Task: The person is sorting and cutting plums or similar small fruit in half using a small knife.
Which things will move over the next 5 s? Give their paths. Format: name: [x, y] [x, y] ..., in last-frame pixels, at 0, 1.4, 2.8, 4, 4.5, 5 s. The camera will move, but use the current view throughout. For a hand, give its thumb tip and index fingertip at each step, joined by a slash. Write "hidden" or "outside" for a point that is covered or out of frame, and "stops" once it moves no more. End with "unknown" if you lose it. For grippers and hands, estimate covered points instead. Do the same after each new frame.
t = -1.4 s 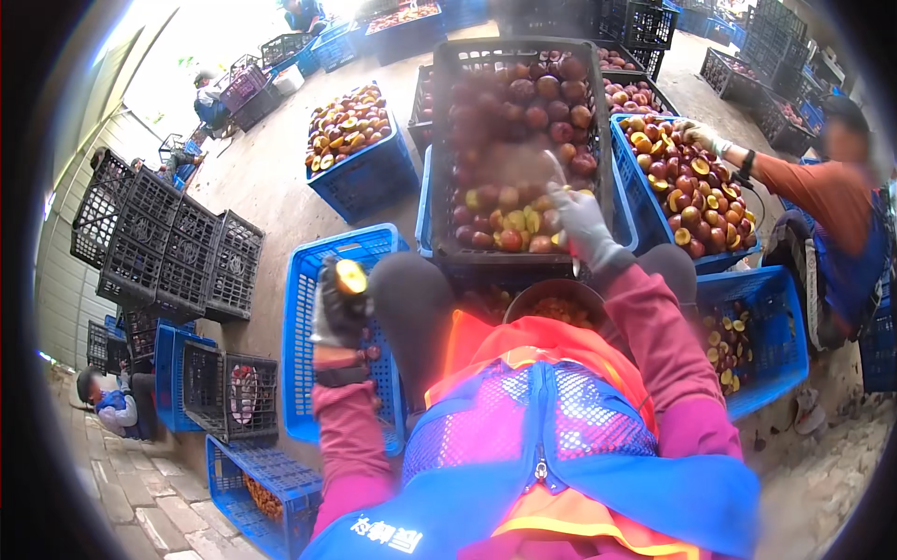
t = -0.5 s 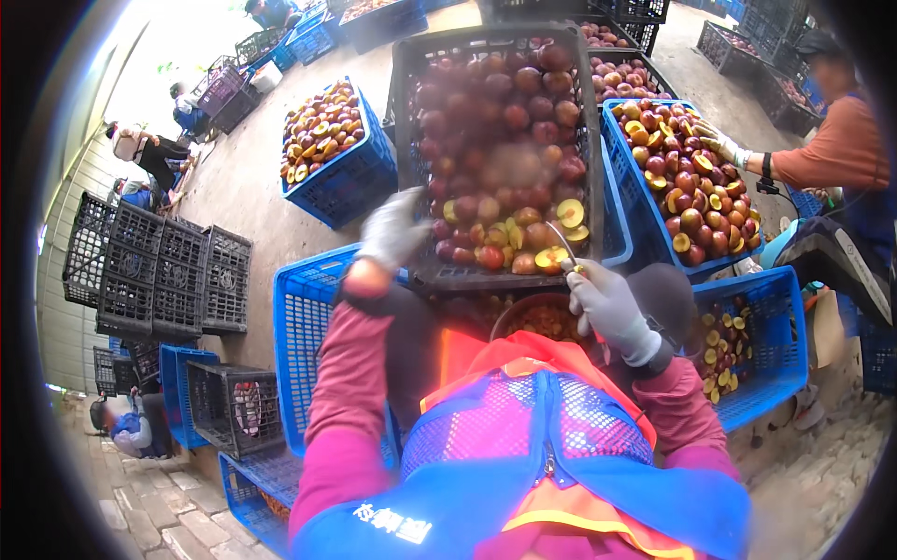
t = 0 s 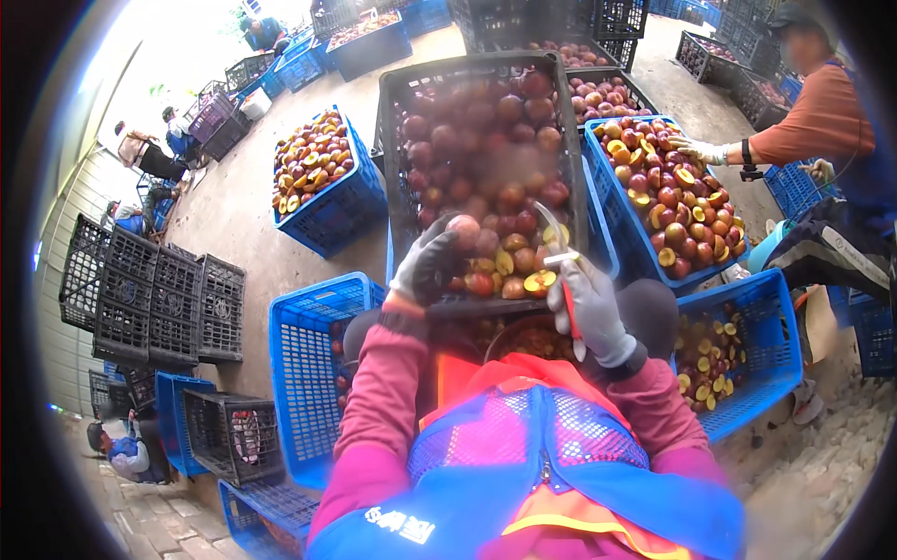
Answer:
red-handled curved knife: [565, 273] [509, 280] [505, 312] [577, 262] [519, 300] [527, 301]
red plum: [462, 232] [486, 295] [481, 293] [503, 290] [488, 296] [495, 358]
left hand: [459, 232]/[470, 222] [486, 289]/[501, 287] [476, 297]/[480, 278] [492, 285]/[510, 275] [484, 289]/[511, 294] [509, 370]/[512, 357]
right hand: [564, 270]/[547, 261] [508, 292]/[507, 295] [501, 327]/[506, 314] [549, 282]/[551, 264] [500, 309]/[522, 298] [487, 362]/[497, 344]

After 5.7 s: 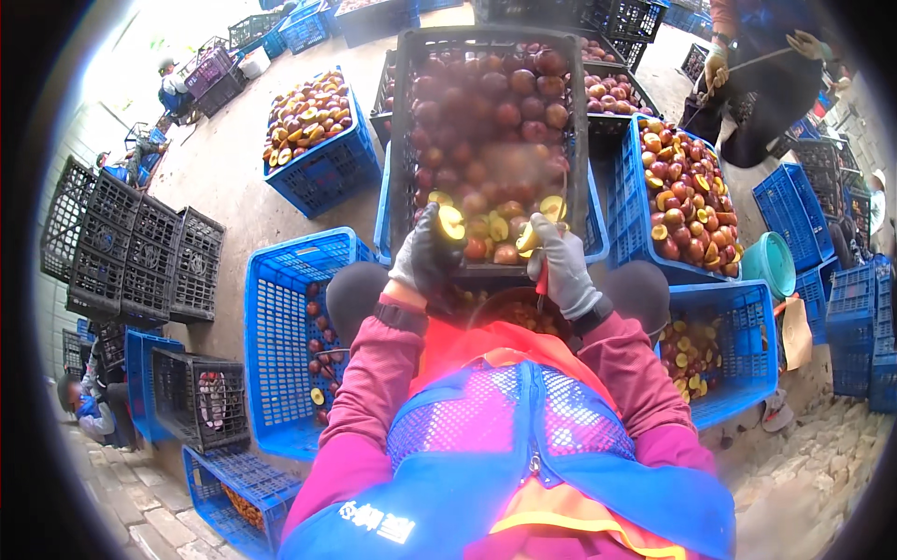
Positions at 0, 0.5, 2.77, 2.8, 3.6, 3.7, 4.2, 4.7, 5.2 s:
red-handled curved knife: [544, 259] [564, 221] [520, 258] [514, 256] [493, 274] [493, 274] [493, 298] [564, 220] [522, 265]
red plum: [450, 224] [410, 276] hidden hidden hidden hidden hidden hidden hidden
red plum: hidden hidden [450, 237] [453, 238] [468, 242] [470, 243] [473, 273] [495, 238] [500, 267]
left hand: [436, 204]/[455, 214] [411, 257]/[420, 254] [451, 247]/[459, 222] [450, 246]/[460, 221] [462, 234]/[475, 228] [445, 228]/[468, 229] [456, 256]/[478, 281] [479, 227]/[493, 229] [494, 267]/[506, 264]
right hand: [538, 213]/[526, 233] [532, 238]/[535, 237] [518, 274]/[521, 246] [514, 277]/[515, 249] [492, 287]/[501, 264] [492, 288]/[501, 265] [494, 305]/[503, 272] [527, 249]/[529, 235] [490, 269]/[511, 268]

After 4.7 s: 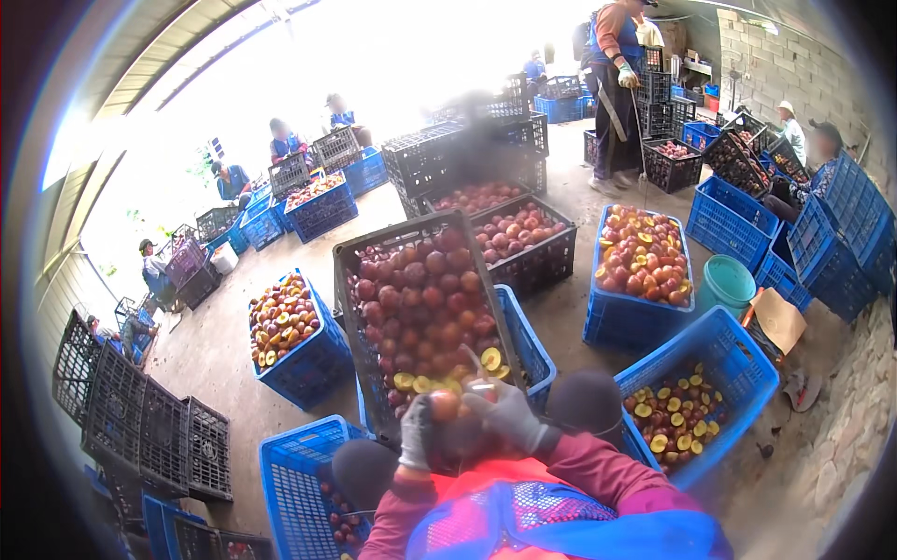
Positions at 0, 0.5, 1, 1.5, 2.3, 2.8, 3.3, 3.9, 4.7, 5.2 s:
red-handled curved knife: [484, 378] [466, 417] [484, 407] [478, 407] [535, 409] [561, 411] [537, 422] [532, 401] [471, 398] [488, 402]
red plum: [443, 405] [455, 422] [439, 428] hidden hidden hidden hidden hidden hidden hidden
red plum: hidden hidden hidden hidden hidden hidden hidden hidden [453, 419] [475, 419]
left hand: [430, 401]/[441, 399] [453, 423]/[464, 418] [458, 428]/[462, 415] [424, 405]/[418, 396] [424, 383]/[417, 371] [443, 394]/[430, 385] [424, 392]/[404, 370] [467, 357]/[457, 352] [451, 424]/[460, 405] [481, 418]/[486, 413]
right hand: [463, 406]/[465, 396] [443, 426]/[461, 421] [471, 397]/[465, 406] [465, 401]/[464, 410] [530, 395]/[521, 405] [556, 398]/[546, 407] [533, 413]/[525, 420] [531, 404]/[520, 407] [475, 412]/[465, 400] [491, 407]/[491, 402]

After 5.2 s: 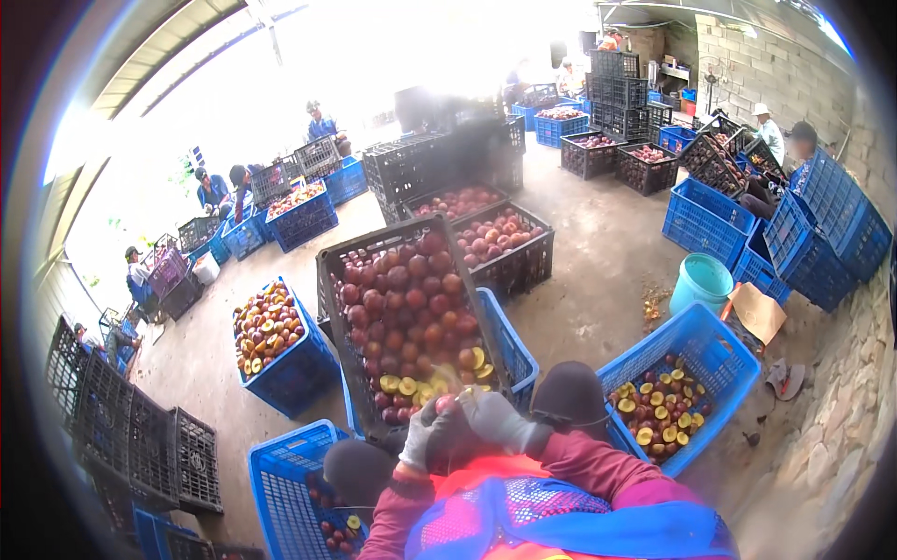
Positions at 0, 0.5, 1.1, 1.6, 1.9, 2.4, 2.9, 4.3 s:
red-handled curved knife: [460, 391] [458, 395] [423, 405] [424, 411] [417, 419] [406, 426] [399, 392] [470, 397]
red plum: [447, 406] [448, 409] [394, 397] [400, 405] [392, 409] [381, 416] [389, 415] [387, 395]
left hand: [452, 404]/[458, 401] [450, 417]/[433, 397] [385, 401]/[394, 386] [410, 408]/[401, 393] [382, 409]/[394, 399] [365, 411]/[383, 417] [387, 420]/[385, 408] [377, 387]/[394, 391]
right hand: [462, 394]/[463, 391] [464, 407]/[467, 391] [427, 416]/[424, 402] [424, 424]/[429, 415] [421, 435]/[427, 423] [415, 445]/[416, 428] [390, 404]/[393, 404] [461, 374]/[450, 386]

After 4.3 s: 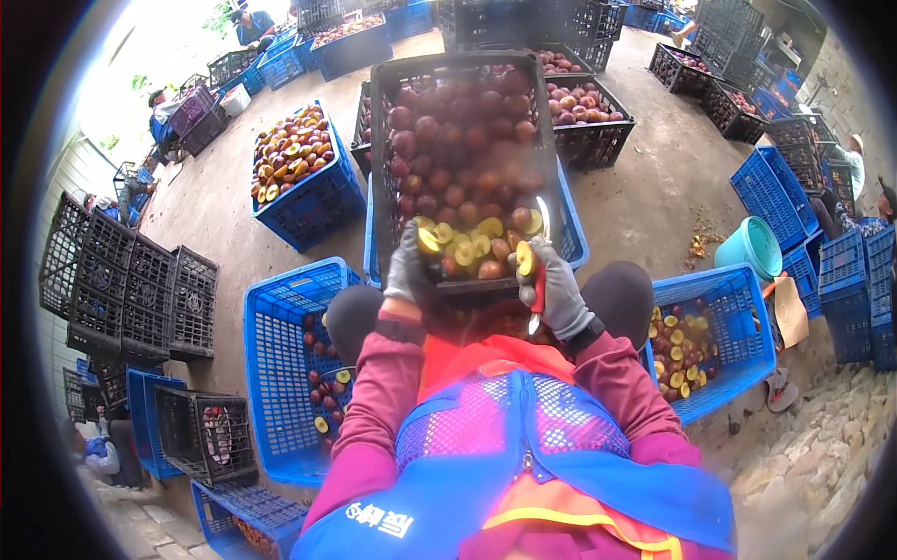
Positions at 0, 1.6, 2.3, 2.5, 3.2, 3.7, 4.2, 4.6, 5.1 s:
red-handled curved knife: [541, 269] [494, 230] [470, 245] [477, 252] [485, 263] [500, 234] [474, 259] [471, 257] hidden
red plum: hidden [462, 247] [452, 262] [461, 271] [470, 272] [413, 227] [433, 236] [444, 235] [452, 247]
left hand: [417, 227]/[438, 237] [461, 257]/[461, 222] [459, 282]/[457, 241] [472, 293]/[470, 254] [482, 291]/[490, 273] [427, 246]/[418, 211] [442, 251]/[435, 218] [449, 234]/[455, 220] [459, 249]/[453, 236]
right hand: [538, 236]/[518, 248] [506, 227]/[486, 235] [475, 253]/[467, 250] [477, 264]/[477, 250] [485, 275]/[487, 266] [499, 261]/[495, 245] [478, 279]/[475, 260] [471, 273]/[475, 260] [472, 285]/[486, 280]

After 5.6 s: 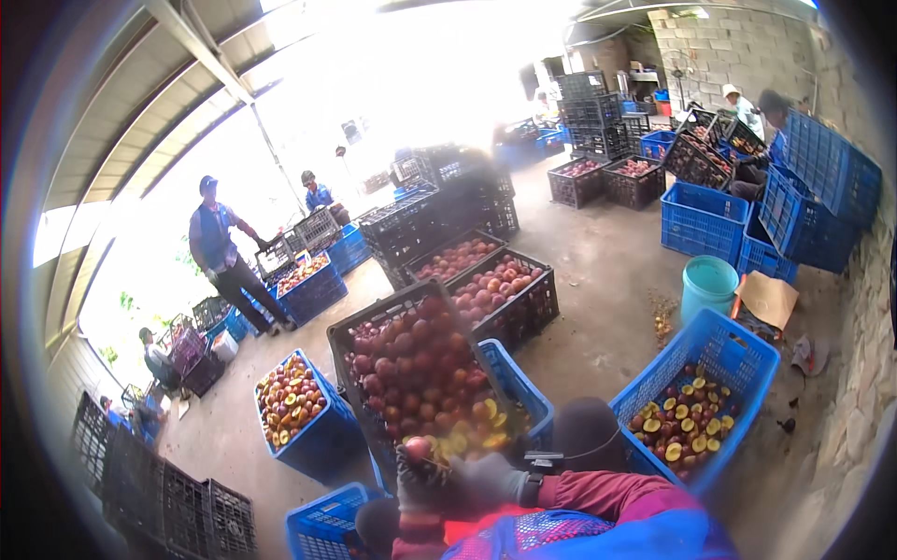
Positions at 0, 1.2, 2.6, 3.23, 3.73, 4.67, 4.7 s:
red-handled curved knife: hidden [441, 430] [477, 396] [524, 407] [526, 419] [424, 417] [422, 418]
red plum: [419, 449] [419, 460] [348, 497] hidden hidden hidden hidden
left hand: [406, 447]/[427, 446] [415, 458]/[418, 452] [335, 495]/[342, 490] [393, 453]/[385, 439] [452, 413]/[440, 404] [394, 443]/[410, 434] [393, 446]/[410, 436]
right hand: [457, 473]/[459, 463] [434, 446]/[434, 432] [465, 405]/[470, 412] [523, 402]/[516, 408] [524, 420]/[517, 427] [430, 424]/[421, 426] [429, 427]/[420, 428]

